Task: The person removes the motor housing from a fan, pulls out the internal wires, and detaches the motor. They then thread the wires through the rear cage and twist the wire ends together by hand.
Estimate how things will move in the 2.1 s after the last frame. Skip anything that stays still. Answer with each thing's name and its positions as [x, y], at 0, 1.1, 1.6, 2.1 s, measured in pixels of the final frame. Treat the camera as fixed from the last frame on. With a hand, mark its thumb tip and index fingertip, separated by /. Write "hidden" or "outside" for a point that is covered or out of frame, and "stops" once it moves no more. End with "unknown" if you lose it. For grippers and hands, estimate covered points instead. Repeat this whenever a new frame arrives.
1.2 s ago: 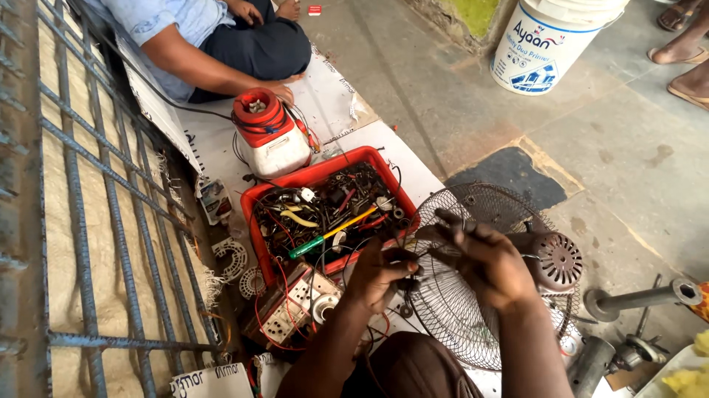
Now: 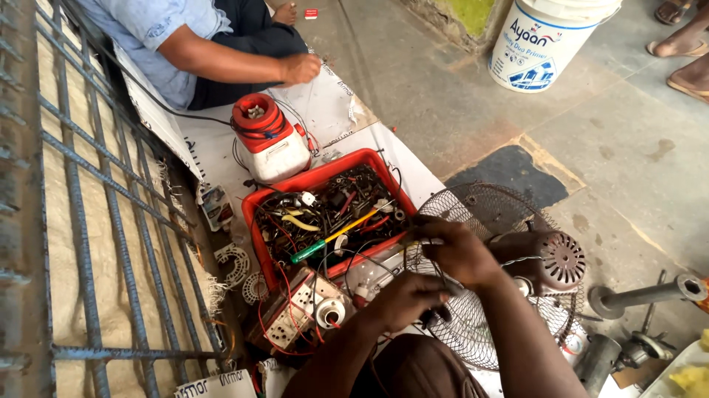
black electrical cord: [434, 276] [434, 251] [426, 246] [438, 254]
left hand: [443, 296]/[452, 293] [439, 269]/[441, 249] [431, 262]/[438, 254] [442, 275]/[451, 272]
right hand: [429, 250]/[416, 231] [447, 224]/[434, 221] [440, 241]/[428, 220] [427, 238]/[419, 234]

